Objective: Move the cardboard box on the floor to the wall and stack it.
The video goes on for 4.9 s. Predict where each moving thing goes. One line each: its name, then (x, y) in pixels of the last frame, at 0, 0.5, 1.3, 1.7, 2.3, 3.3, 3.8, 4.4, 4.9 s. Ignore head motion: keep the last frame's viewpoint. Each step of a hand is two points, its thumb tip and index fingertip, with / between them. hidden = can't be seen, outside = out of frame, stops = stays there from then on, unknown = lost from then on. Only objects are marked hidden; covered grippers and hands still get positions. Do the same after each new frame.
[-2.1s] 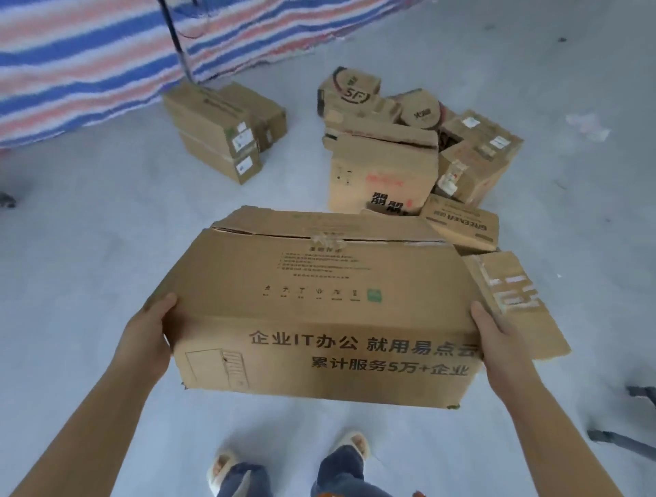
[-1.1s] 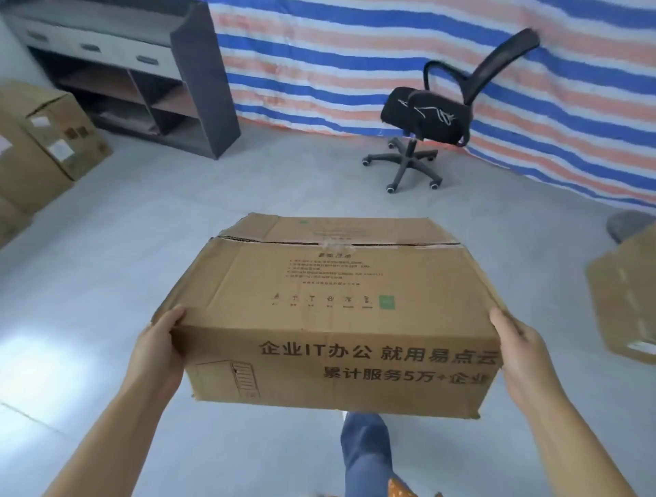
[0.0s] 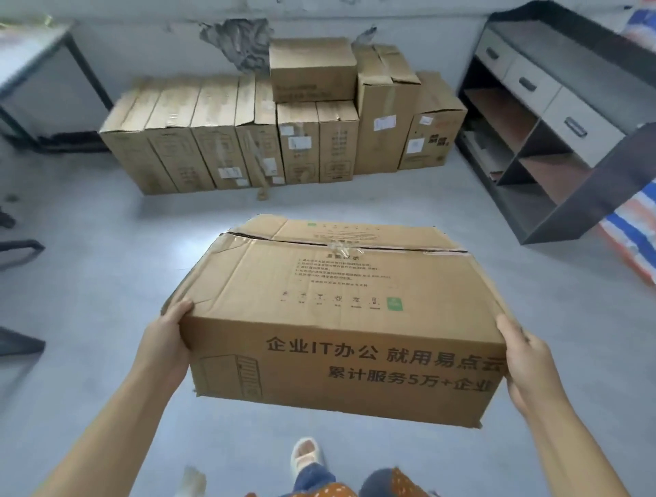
cardboard box with printed text and green logo: (340, 316) (349, 178) (267, 83) (234, 56) (205, 23) (218, 66) (222, 51) (212, 35) (212, 35)
left hand: (194, 302)/(202, 297) (248, 174)/(249, 175) (191, 82)/(193, 79) (164, 49)/(167, 43) (143, 18)/(145, 15) (171, 79)/(169, 88) (182, 72)/(175, 80) (175, 11)/(181, 10) (172, 0)/(179, 1)
right hand: (500, 317)/(487, 319) (450, 153)/(440, 165) (332, 56)/(330, 62) (289, 30)/(288, 36) (253, 2)/(251, 9) (251, 84)/(256, 95) (254, 68)/(260, 77) (231, 22)/(230, 15) outside/(227, 0)

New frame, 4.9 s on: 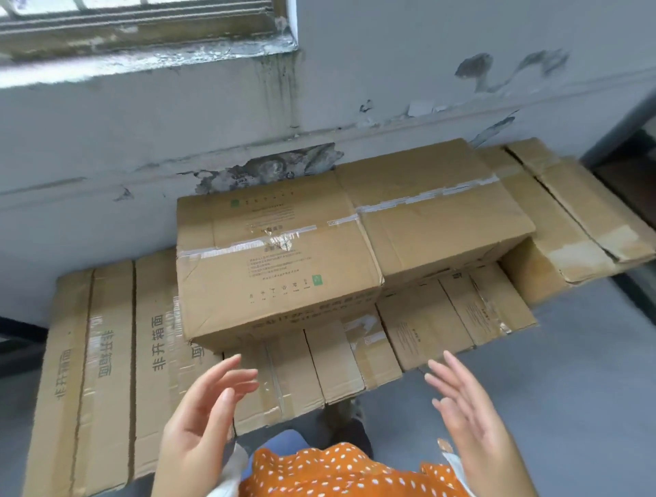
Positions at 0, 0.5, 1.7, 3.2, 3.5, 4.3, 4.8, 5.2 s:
left hand: (229, 393)/(242, 359) (231, 468)/(281, 393) unknown
right hand: (448, 414)/(433, 350) outside unknown

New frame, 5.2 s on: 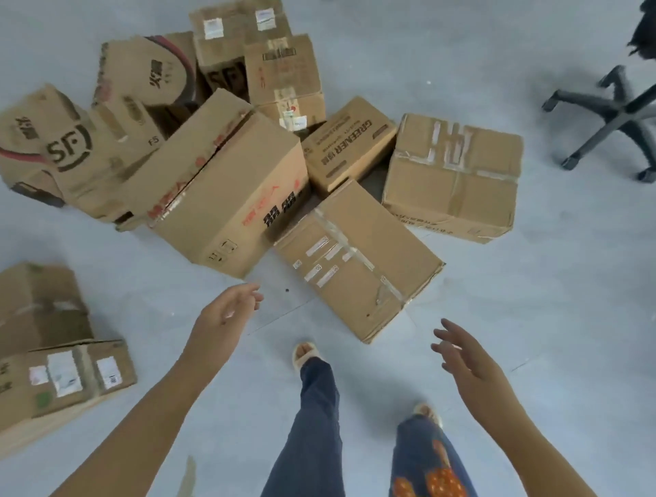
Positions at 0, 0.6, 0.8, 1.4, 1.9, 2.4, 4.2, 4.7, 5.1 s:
cardboard box with white tape strips: (359, 259) (361, 260) (361, 266) (348, 276) (337, 240) (262, 177) hidden hidden hidden
left hand: (255, 298)/(264, 287) (297, 246)/(287, 235) (292, 241)/(280, 237) (291, 231)/(290, 226) (225, 223)/(226, 211) (49, 267)/(48, 236) unknown
right hand: (439, 345)/(435, 323) (371, 319)/(382, 324) (371, 323)/(384, 330) (418, 320)/(415, 308) (448, 289)/(445, 268) (444, 191)/(428, 161) unknown

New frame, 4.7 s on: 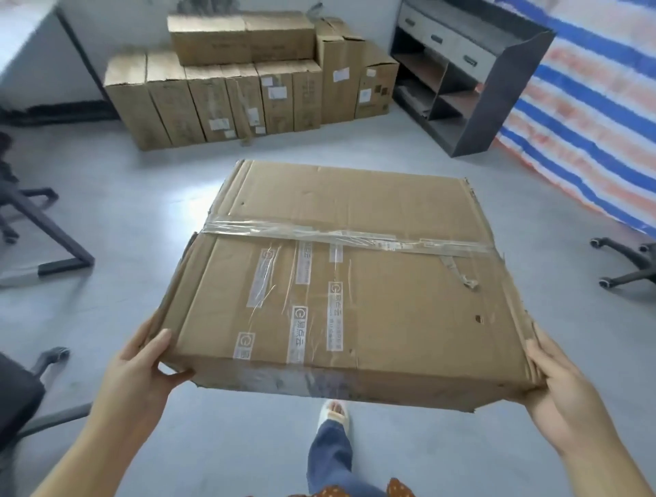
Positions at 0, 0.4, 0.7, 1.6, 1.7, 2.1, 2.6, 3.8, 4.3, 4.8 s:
cardboard box with white tape strips: (348, 282) (279, 200) (220, 161) (233, 59) (238, 54) (254, 35) (262, 6) (276, 2) (273, 1) (270, 4)
left hand: (169, 336)/(177, 307) (133, 249)/(131, 230) (86, 194)/(85, 178) (148, 53)/(146, 45) (156, 48)/(152, 41) (189, 20)/(188, 12) outside outside outside outside
right hand: (531, 344)/(510, 312) (396, 183)/(384, 166) (322, 143)/(309, 130) (295, 38)/(292, 33) (298, 32)/(295, 27) (303, 16)/(301, 11) outside outside/(316, 1) outside/(314, 2) outside

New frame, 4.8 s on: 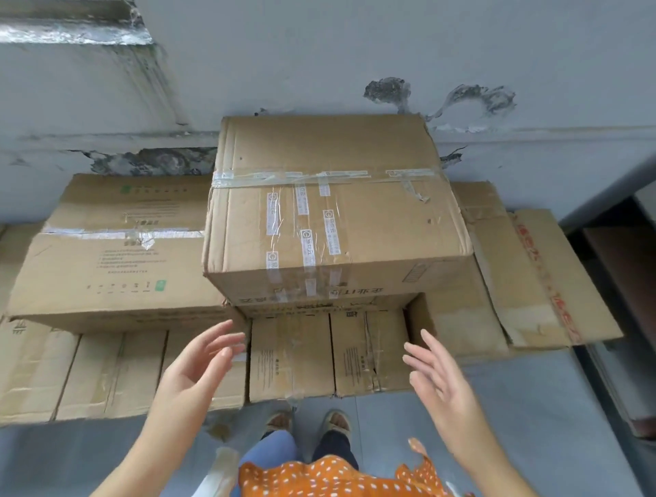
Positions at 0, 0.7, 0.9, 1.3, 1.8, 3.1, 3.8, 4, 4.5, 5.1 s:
left hand: (236, 347)/(239, 323) (211, 446)/(267, 392) outside outside unknown
right hand: (410, 375)/(417, 331) outside outside unknown

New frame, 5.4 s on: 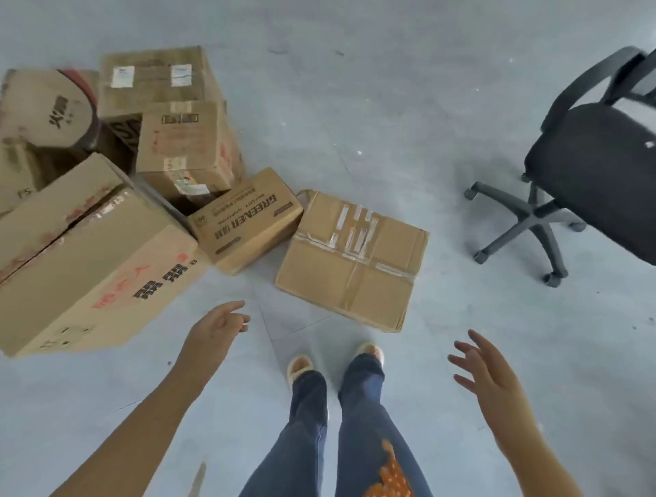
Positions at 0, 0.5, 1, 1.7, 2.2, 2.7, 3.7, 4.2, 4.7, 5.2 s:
cardboard box with crossed tape: (353, 260) (353, 260) (353, 267) (341, 241) (224, 251) outside hidden hidden hidden hidden
left hand: (245, 319)/(250, 308) (289, 275)/(278, 272) (287, 270)/(285, 271) (232, 265)/(230, 249) outside outside unknown
right hand: (471, 353)/(467, 331) (401, 307)/(411, 307) (401, 310)/(404, 311) (473, 295)/(465, 273) (444, 241)/(429, 209) (351, 381)/(315, 380) unknown

